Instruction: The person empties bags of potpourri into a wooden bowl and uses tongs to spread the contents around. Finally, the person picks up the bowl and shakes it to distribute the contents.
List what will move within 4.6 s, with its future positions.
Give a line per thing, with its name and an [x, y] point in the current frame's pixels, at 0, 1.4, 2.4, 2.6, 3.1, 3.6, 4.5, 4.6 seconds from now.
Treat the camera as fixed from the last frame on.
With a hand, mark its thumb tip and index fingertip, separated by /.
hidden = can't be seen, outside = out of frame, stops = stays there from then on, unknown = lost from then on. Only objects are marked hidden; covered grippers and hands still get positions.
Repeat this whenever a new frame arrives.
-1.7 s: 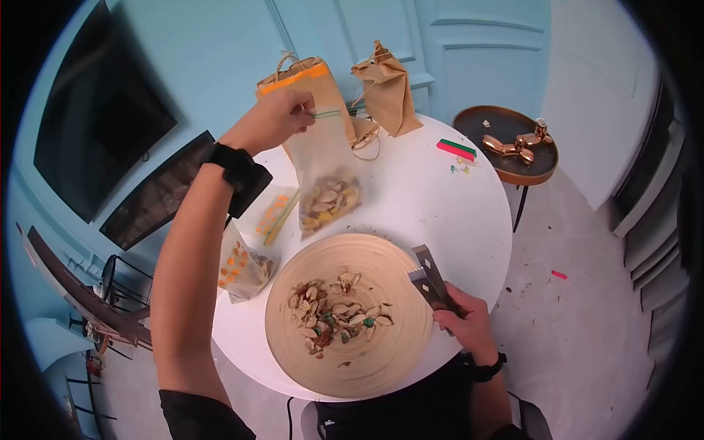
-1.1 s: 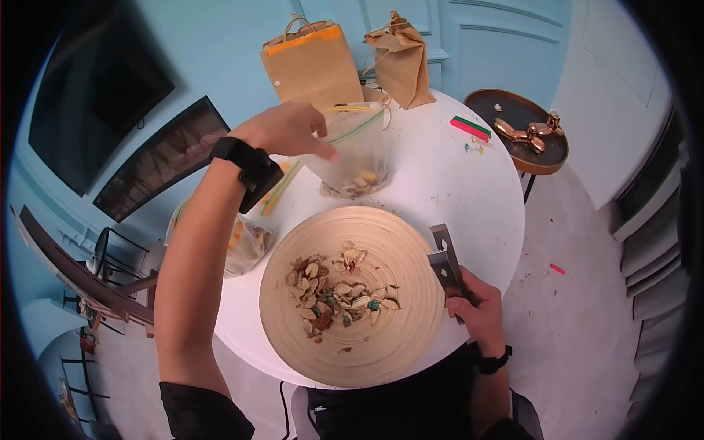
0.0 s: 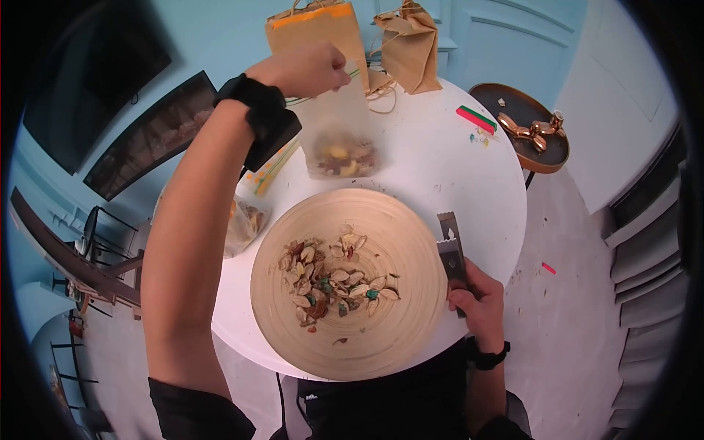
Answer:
large clear zip bag of potpourri: [336, 126] [335, 144] stops
zip bag of potpourri with orange print: [242, 223] [242, 223] [224, 215] [230, 225] [240, 230] [254, 239] [258, 251] [257, 251]
metal tongs: [452, 256] [462, 255] [458, 255] [399, 278] [302, 244] [332, 239] [358, 257] [356, 276]
left hand: [350, 84]/[332, 90] [257, 94]/[242, 101] [173, 221]/[178, 213] [183, 244]/[184, 229] [189, 259]/[191, 239] [204, 273]/[202, 250] [219, 299]/[206, 273] [219, 301]/[207, 273]
right hand: [445, 294]/[452, 256] [451, 290]/[452, 253] [468, 294]/[470, 254] [422, 296]/[426, 263] [320, 252]/[338, 243] [345, 253]/[361, 244] [371, 270]/[380, 255] [367, 287]/[374, 269]

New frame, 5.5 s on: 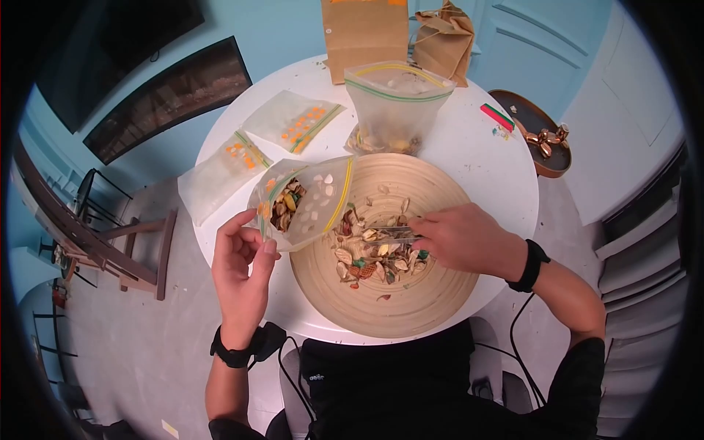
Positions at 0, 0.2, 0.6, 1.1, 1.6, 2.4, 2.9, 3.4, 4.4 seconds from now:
zip bag of potpourri with orange print: [301, 202] [302, 205] [299, 203] [295, 197] [298, 199] [301, 202] [296, 202] [297, 200] [293, 180]
metal tongs: [405, 233] [415, 222] [352, 196] [431, 270] [437, 227] [428, 225] [365, 192] [341, 184] [370, 259]
left hand: [268, 242]/[254, 211] [269, 243]/[255, 212] [274, 241]/[259, 207] [257, 229]/[248, 202] [260, 234]/[252, 206] [262, 238]/[254, 207] [272, 231]/[258, 204] [267, 223]/[259, 200] [255, 200]/[250, 183]
right hand: [420, 249]/[421, 230] [431, 237]/[432, 220] [373, 214]/[379, 195] [452, 283]/[446, 248] [447, 248]/[448, 215] [446, 239]/[446, 221] [395, 206]/[396, 185] [368, 200]/[374, 184] [401, 273]/[393, 249]

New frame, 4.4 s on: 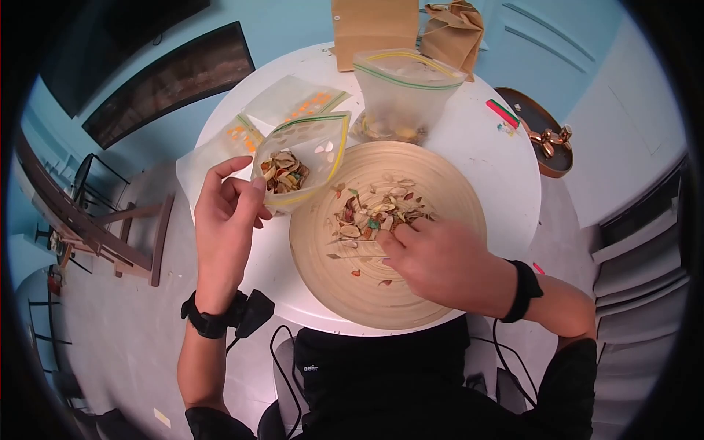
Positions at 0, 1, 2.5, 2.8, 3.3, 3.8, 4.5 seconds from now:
zip bag of potpourri with orange print: [298, 162] [299, 169] stops
metal tongs: [374, 246] [470, 219] [432, 185] [417, 228] [415, 238] [431, 213] [383, 175]
left hand: [258, 180]/[253, 163] [252, 196]/[248, 173] stops
right hand: [406, 262]/[398, 237] [499, 231]/[485, 203] [445, 188]/[447, 190] [438, 236]/[444, 231] [434, 252]/[435, 235] [452, 229]/[448, 212] [412, 201]/[421, 178]

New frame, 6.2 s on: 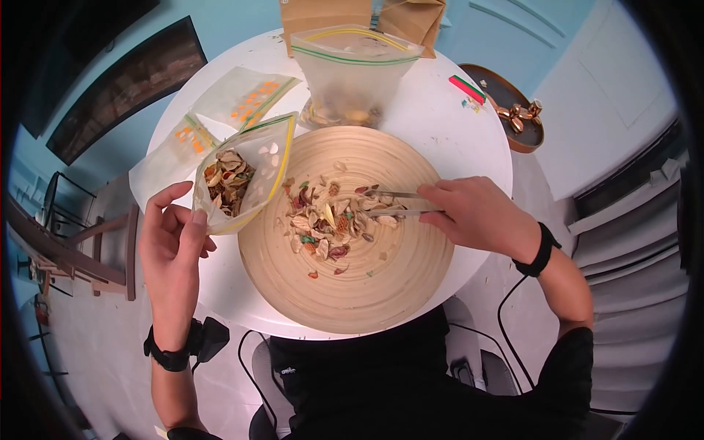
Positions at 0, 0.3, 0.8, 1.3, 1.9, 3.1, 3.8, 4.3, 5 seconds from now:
zip bag of potpourri with orange print: [243, 175] [243, 175] [240, 178] [238, 175] [224, 170] [238, 181] stops
metal tongs: [407, 203] [410, 211] [406, 185] [298, 155] [428, 218] [367, 243] [372, 227] [402, 239] [365, 230]
left hand: [196, 210]/[190, 185] [197, 212]/[191, 187] [199, 215]/[194, 188] [204, 210]/[194, 187] [184, 181]/[182, 158] [200, 212]/[192, 183] stops
right hand: [427, 221]/[423, 196] [432, 224]/[429, 206] [437, 200]/[433, 184] [329, 169]/[336, 152] [456, 229]/[454, 211] [388, 269]/[381, 229] [394, 249]/[398, 223] [420, 265]/[430, 233] [384, 257]/[391, 229]

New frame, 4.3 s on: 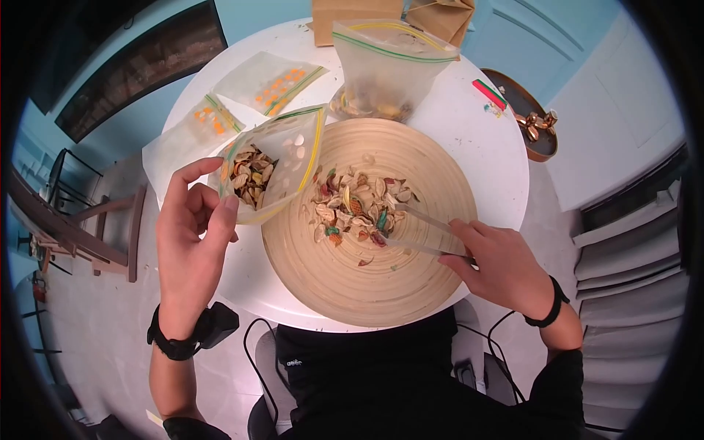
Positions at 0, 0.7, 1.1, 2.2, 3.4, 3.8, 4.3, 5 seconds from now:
zip bag of potpourri with orange print: [269, 165] [275, 163] [274, 166] [215, 131] [247, 155] [245, 156] [248, 158] [250, 160]
metal tongs: [429, 234] [393, 223] [401, 225] [433, 178] [347, 164] [410, 154] [376, 218] [385, 225]
left hand: [230, 197]/[220, 164] [232, 194]/[225, 161] [236, 197]/[225, 163] [153, 116]/[164, 102] [199, 183]/[194, 154] [200, 186]/[196, 154] stops
right hand: [445, 261]/[456, 231] [410, 251]/[418, 224] [421, 246]/[425, 224] [454, 193]/[465, 192] [368, 170]/[377, 163] [431, 164]/[439, 165] [400, 236]/[412, 224] [406, 241]/[411, 218]

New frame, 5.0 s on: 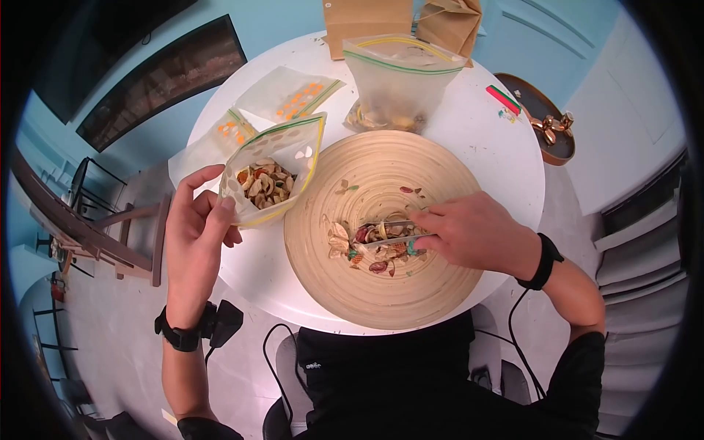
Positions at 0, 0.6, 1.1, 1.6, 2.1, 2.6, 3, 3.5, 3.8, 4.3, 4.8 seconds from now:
metal tongs: [400, 232] [418, 200] [329, 156] [448, 200] [418, 235] [432, 215] [308, 161] [474, 237] [444, 215] [410, 239] [403, 228]
left hand: [228, 199]/[222, 171] [236, 203]/[230, 173] [246, 193]/[236, 165] [234, 197]/[229, 168] [236, 199]/[228, 169] [239, 204]/[234, 172] [243, 202]/[236, 170] [232, 200]/[225, 170] [228, 199]/[225, 167] stops
right hand: [419, 247]/[425, 225] [444, 216]/[444, 196] [357, 169]/[372, 150] [461, 206]/[472, 209] [439, 258]/[443, 229] [452, 234]/[456, 214] [338, 179]/[350, 156] [483, 259]/[482, 224] [463, 235]/[457, 198] [436, 258]/[431, 227] [426, 245]/[430, 225]

